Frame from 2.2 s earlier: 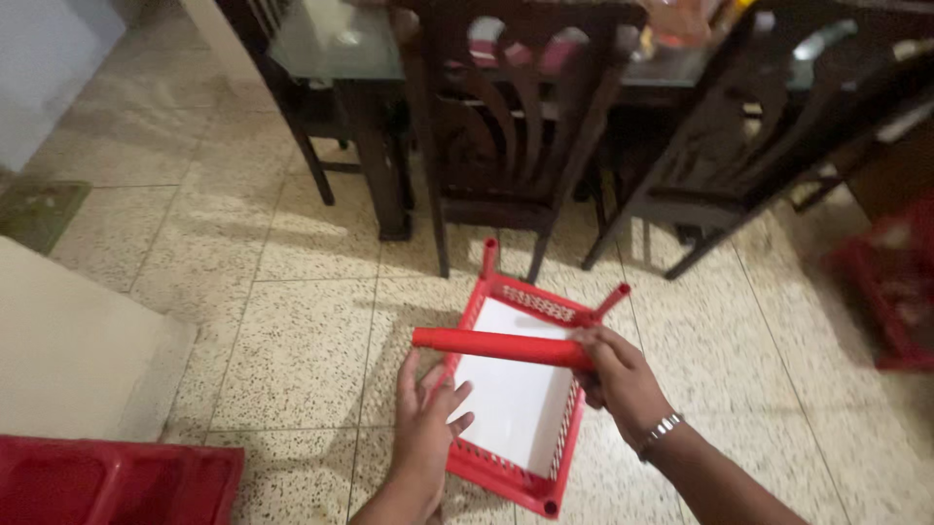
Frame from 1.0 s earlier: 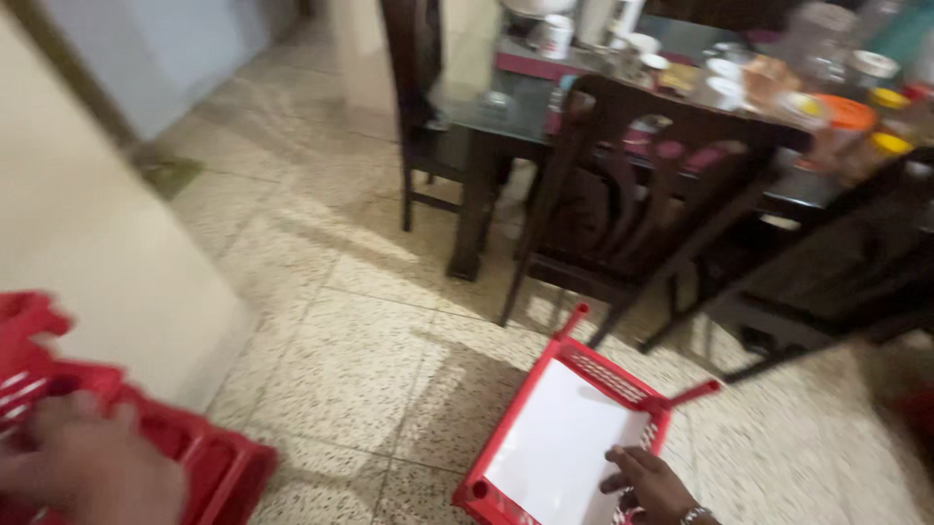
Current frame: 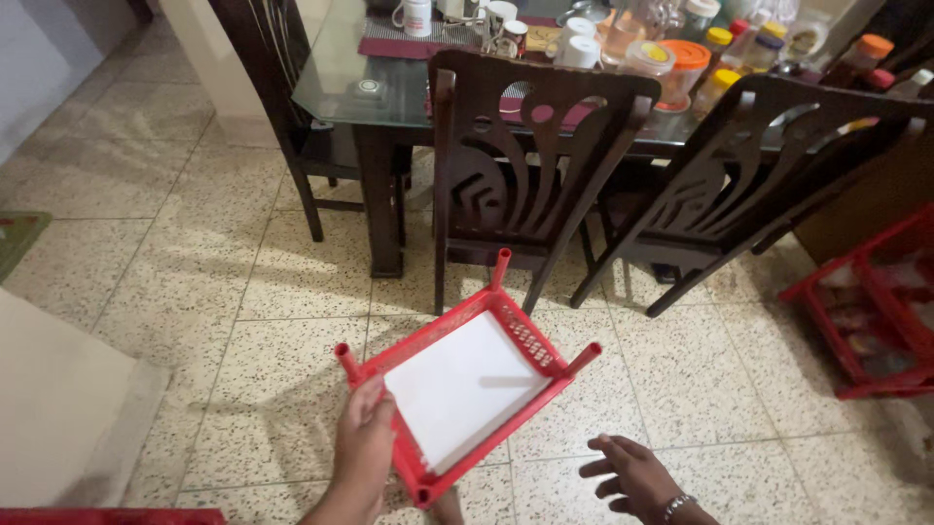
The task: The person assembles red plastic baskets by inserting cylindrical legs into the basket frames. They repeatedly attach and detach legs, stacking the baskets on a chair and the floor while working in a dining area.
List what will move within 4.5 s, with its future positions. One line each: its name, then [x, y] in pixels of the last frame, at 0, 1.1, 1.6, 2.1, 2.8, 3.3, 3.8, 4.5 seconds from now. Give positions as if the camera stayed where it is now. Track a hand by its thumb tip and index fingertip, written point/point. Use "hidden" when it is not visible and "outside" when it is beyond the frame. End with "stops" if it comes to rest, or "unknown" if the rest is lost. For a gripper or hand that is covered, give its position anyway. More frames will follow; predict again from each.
red plastic tube leg: [581, 360] [581, 360] [581, 360] [581, 360] [581, 360] [581, 360] [581, 360] [679, 322]
red plastic basket rack: [461, 391] [502, 313] [502, 313] [502, 313] [502, 313] [502, 313] [502, 313] [486, 372]
dark wooden dining chair: [737, 190] [737, 190] [729, 129] [765, 136] outside outside outside outside
left hand: [387, 396]/[381, 377] [688, 112]/[664, 118] [702, 67]/[674, 56] [773, 90]/[755, 93] outside outside [671, 403]/[648, 395] [575, 474]/[549, 474]
right hand: [601, 437]/[586, 447] [807, 106]/[771, 127] [780, 42]/[760, 84] [812, 89]/[822, 88] outside outside [830, 302]/[828, 302] [643, 366]/[645, 360]

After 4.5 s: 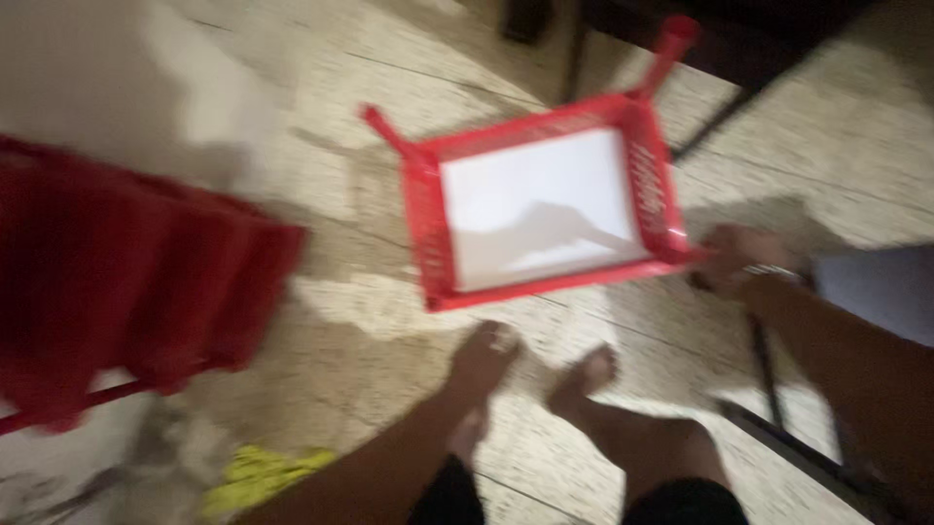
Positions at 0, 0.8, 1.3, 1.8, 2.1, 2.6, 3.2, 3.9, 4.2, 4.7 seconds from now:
red plastic tube leg: [698, 257] [833, 464] outside hidden hidden hidden outside outside outside outside
red plastic basket rack: [540, 204] [502, 255] [595, 243] [872, 307] outside outside outside outside outside outside
dark wooden dining chair: [730, 44] [730, 44] [730, 44] [730, 44] [730, 44] [730, 44] [730, 44] [730, 44] outside outside
left hand: [518, 340]/[501, 327] [517, 349]/[512, 349] [533, 321]/[529, 317] [766, 289]/[751, 276] outside outside outside outside outside outside
right hand: [697, 277]/[710, 272] [791, 452]/[794, 430] outside outside unknown

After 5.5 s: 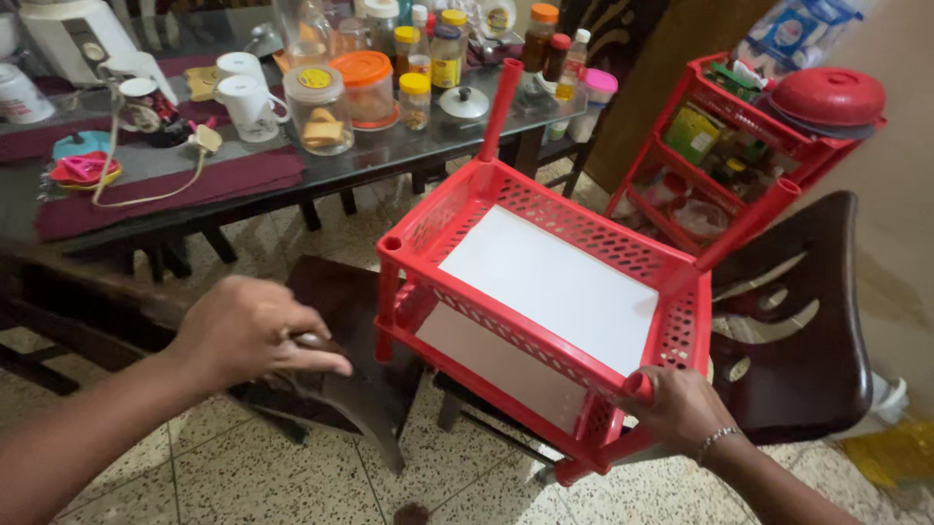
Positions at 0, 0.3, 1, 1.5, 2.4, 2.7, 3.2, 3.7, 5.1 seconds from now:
red plastic tube leg: [642, 386] [699, 431] [619, 395] [691, 420] [679, 426] [602, 349] [460, 365] outside hidden
red plastic basket rack: [547, 292] [540, 300] [546, 303] [536, 293] [516, 288] stops
dark wooden dining chair: [219, 357] [251, 358] [282, 360] [251, 364] [277, 306] [255, 314] [255, 306] stops
left hand: [345, 375]/[316, 342] [407, 337]/[368, 328] [378, 295]/[291, 307] [291, 312]/[279, 312] [265, 231]/[264, 241] [245, 232]/[166, 257] [383, 507]/[397, 463] outside unknown
right hand: [613, 401]/[630, 390] [598, 406]/[607, 401] [620, 409]/[620, 397] [607, 390]/[609, 381] [583, 393]/[591, 379] [574, 360]/[587, 333] [532, 232]/[477, 250] outside unknown

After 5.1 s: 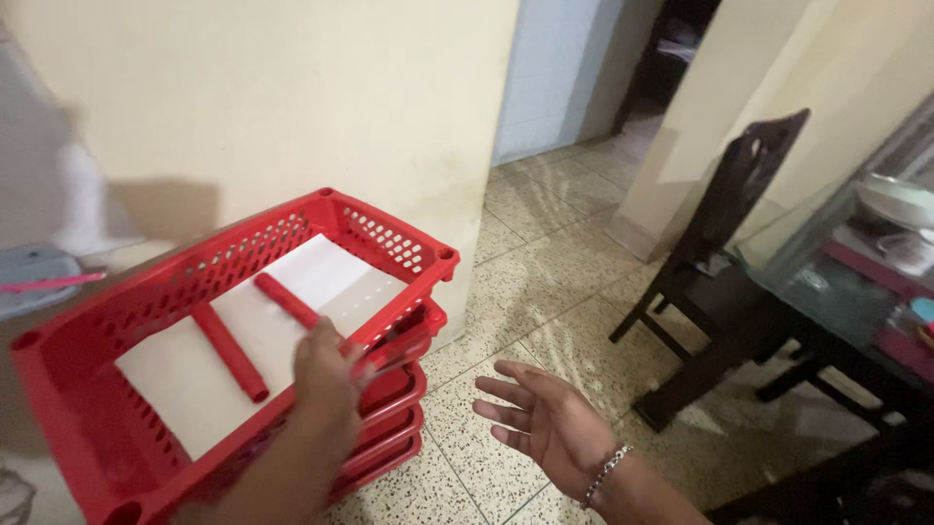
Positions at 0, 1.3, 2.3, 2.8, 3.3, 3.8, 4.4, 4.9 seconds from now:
left hand: [321, 323]/[338, 331] outside outside outside outside outside outside outside
right hand: [520, 364]/[499, 369] outside unknown

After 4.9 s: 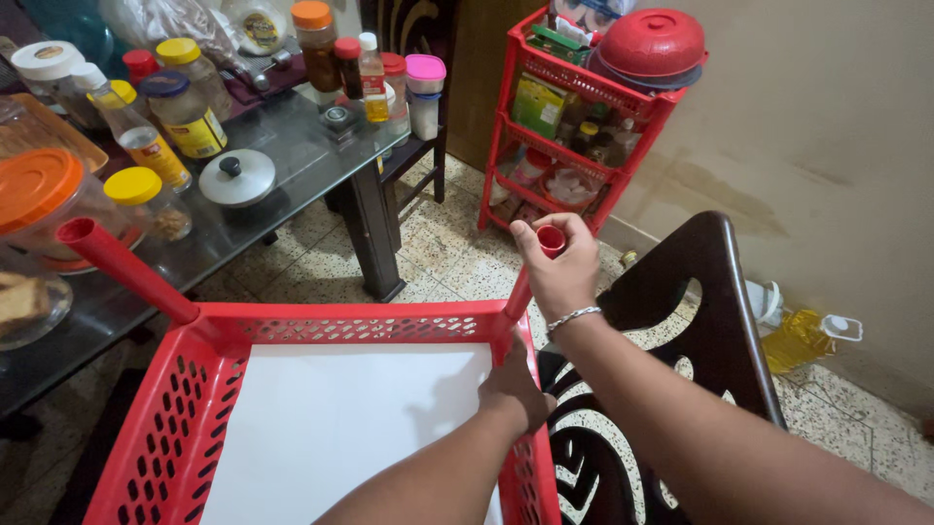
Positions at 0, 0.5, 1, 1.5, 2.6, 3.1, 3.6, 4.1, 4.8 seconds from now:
red plastic tube leg: [533, 271] [530, 275] [534, 273] [531, 269] [305, 253] [126, 308] [192, 300] [192, 302] [215, 304]
red plastic tube leg: [128, 271] [128, 271] [128, 271] [128, 271] [128, 271] [178, 217] [182, 219] [180, 217] [183, 207]
red plastic basket rack: [336, 426] [335, 425] [335, 423] [332, 421] [333, 393] [333, 393] [299, 362] stops
left hand: [552, 401]/[503, 319] [551, 403]/[505, 321] [547, 404]/[506, 325] [545, 404]/[503, 324] [328, 321]/[305, 333] [172, 337]/[176, 365] [207, 352]/[195, 371] [214, 356]/[197, 370] [215, 366]/[206, 366]
right hand: [515, 226]/[536, 234] [523, 233]/[534, 238] [521, 244]/[551, 237] [530, 253]/[537, 216] [299, 172]/[307, 175] [187, 187]/[205, 164] [167, 157]/[183, 173] [163, 173]/[187, 172] [177, 191]/[185, 187]

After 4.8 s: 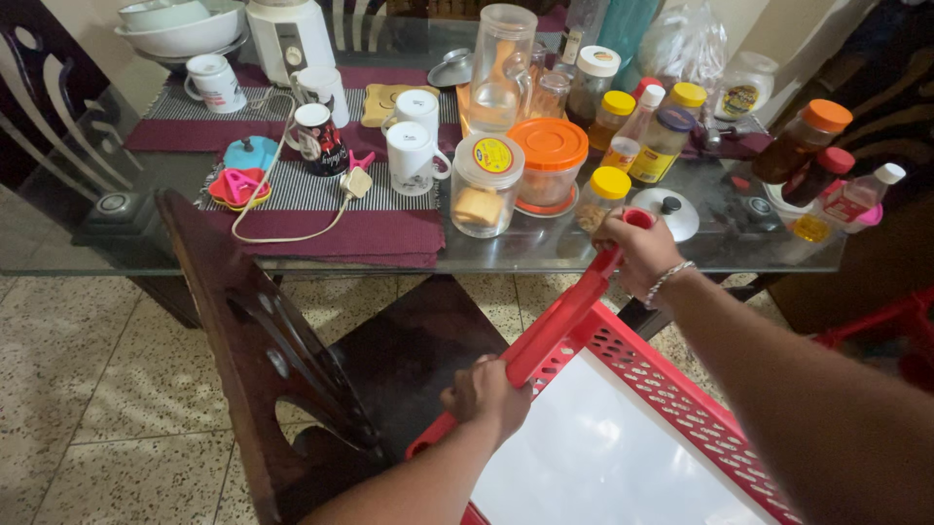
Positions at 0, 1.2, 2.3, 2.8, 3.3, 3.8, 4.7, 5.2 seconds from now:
red plastic tube leg: [552, 330] [552, 331] [553, 334] [552, 334] [553, 337] [548, 302] outside hidden
red plastic tube leg: [613, 252] [613, 253] [613, 252] [612, 252] [631, 227] [724, 423] outside hidden
red plastic basket rack: [606, 445] [608, 457] [613, 453] [616, 456] [617, 463] [684, 498] stops
left hand: [526, 385]/[514, 375] [527, 382]/[504, 368] [532, 383]/[510, 370] [530, 384]/[511, 370] [530, 389]/[508, 374] [581, 358]/[568, 357] outside unknown
right hand: [599, 226]/[608, 227] [617, 217]/[640, 217] [610, 234]/[638, 222] [606, 240]/[625, 220] [651, 193]/[687, 154] [807, 315]/[750, 309] outside unknown

